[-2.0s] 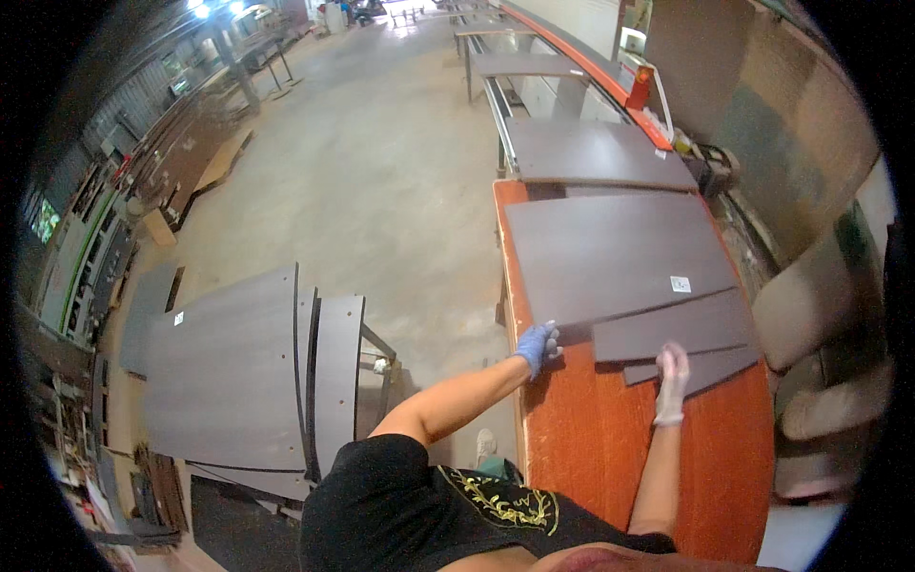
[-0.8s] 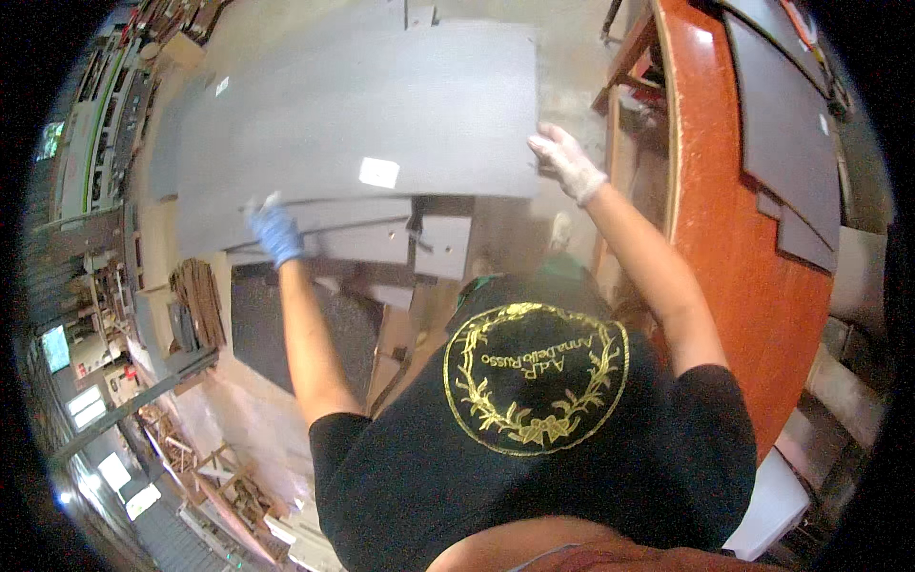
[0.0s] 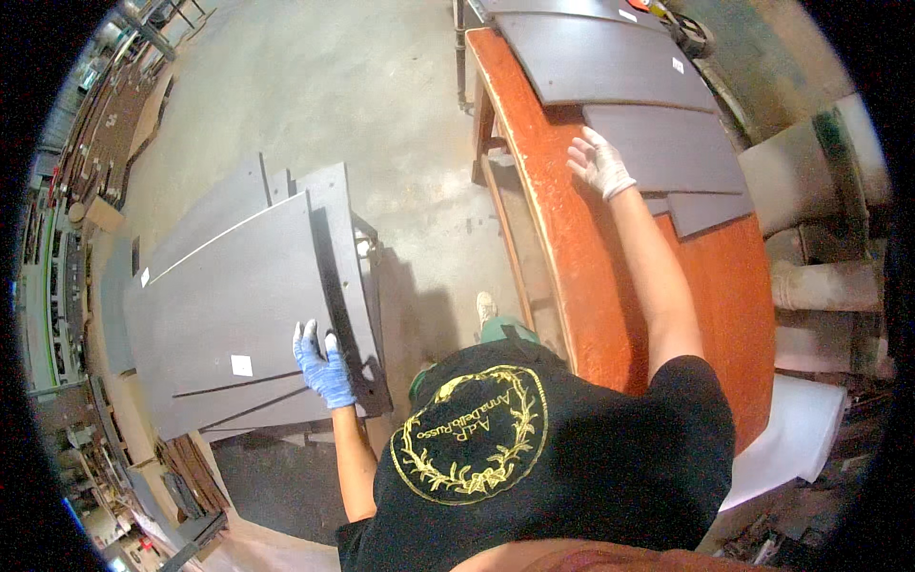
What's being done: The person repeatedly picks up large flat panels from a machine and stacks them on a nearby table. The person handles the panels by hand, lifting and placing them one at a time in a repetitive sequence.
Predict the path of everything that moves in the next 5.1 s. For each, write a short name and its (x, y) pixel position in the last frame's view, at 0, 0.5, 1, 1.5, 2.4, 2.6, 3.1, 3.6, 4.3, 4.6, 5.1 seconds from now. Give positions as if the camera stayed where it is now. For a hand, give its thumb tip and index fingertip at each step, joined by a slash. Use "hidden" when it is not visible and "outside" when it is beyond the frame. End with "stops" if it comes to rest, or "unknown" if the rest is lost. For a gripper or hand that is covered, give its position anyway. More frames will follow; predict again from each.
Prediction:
long grey panel with white label: (236, 307) (219, 315) (218, 281) stops
grey panel with drilled corner holes: (608, 64) (630, 92) (576, 417) (312, 559) (286, 524) (269, 540) stops
wide grey panel with white label: (661, 149) (661, 149) (661, 149) (661, 149) (661, 149) (661, 149) (661, 149) (724, 183) (688, 280) (673, 303) (480, 471)
left hand: (328, 337)/(312, 325) (349, 344)/(336, 327) (432, 346)/(440, 335) (369, 490)/(369, 474) (359, 496)/(370, 494) (364, 432)/(370, 422) (520, 151)/(523, 155) (604, 169)/(601, 176) (546, 304)/(532, 295) (525, 293)/(518, 285) (395, 481)/(401, 444)
right hand: (583, 129)/(579, 132) (595, 157)/(585, 158) (564, 427)/(564, 404) (483, 415)/(491, 373) (383, 441)/(378, 425) (503, 378)/(499, 363) (622, 341)/(621, 338) (627, 340)/(630, 337) (733, 309)/(726, 302) (726, 392)/(718, 375) (673, 446)/(661, 439)

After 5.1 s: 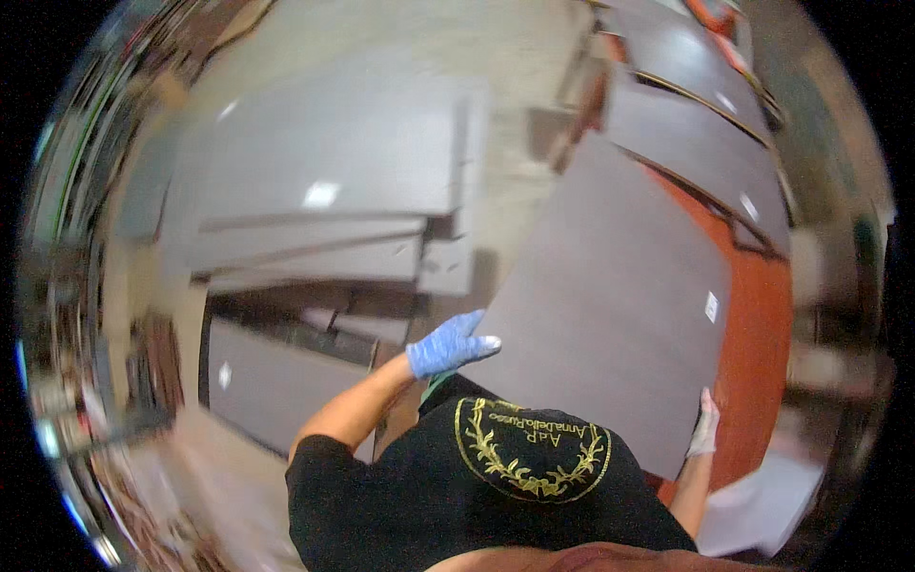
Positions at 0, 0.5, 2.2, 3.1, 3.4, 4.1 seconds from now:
wide grey panel with white label: (615, 307) (389, 237) (313, 217) (290, 304) (301, 395) (311, 436)
grey panel with drilled corner holes: (693, 157) (693, 157) (689, 316) (713, 389) stops
left hand: (501, 342)/(498, 320) (252, 323)/(241, 310) (585, 305)/(577, 282) (284, 398)/(298, 379) (338, 503)/(347, 489) (345, 512)/(355, 514)
right hand: (709, 391)/(696, 389) (539, 270)/(538, 263) (744, 339)/(756, 335) (465, 212)/(460, 217) (390, 364)/(388, 365) (374, 399)/(378, 405)

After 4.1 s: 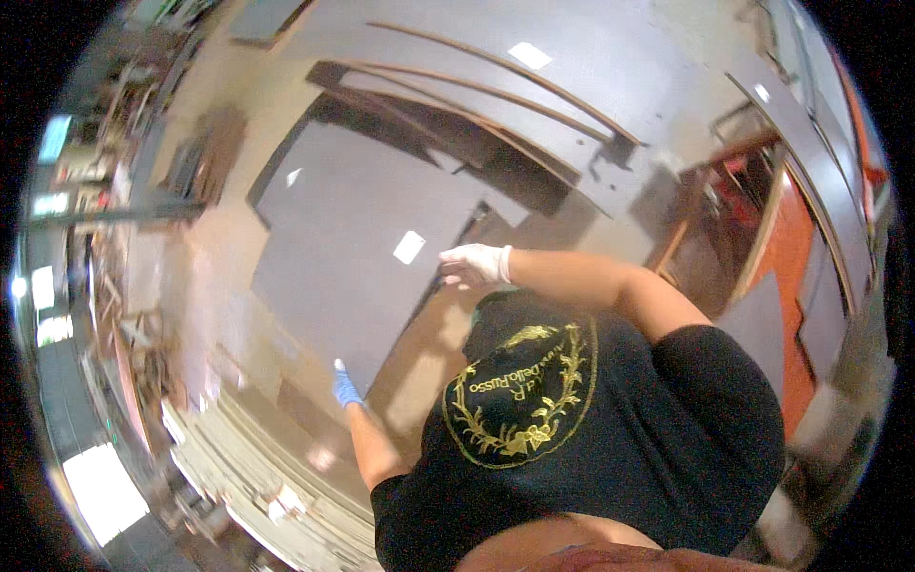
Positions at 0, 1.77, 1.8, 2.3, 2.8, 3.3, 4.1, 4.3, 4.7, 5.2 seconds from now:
wide grey panel with white label: (365, 260) (240, 226) stops
left hand: (338, 361)/(345, 369) (547, 144)/(546, 104) (553, 135)/(548, 96) (541, 108)/(522, 66) (481, 93)/(466, 52) (494, 117)/(467, 59) (504, 135)/(524, 74) (471, 116)/(452, 66) (469, 112)/(431, 79) (441, 173)/(437, 109)
right hand: (443, 256)/(441, 265) (568, 198)/(578, 207) (568, 198)/(578, 207) (535, 225)/(543, 229) (493, 214)/(512, 216) (445, 191)/(451, 221) (444, 182)/(435, 195) (444, 177)/(439, 195) (461, 207)/(464, 214) (485, 198)/(485, 216)

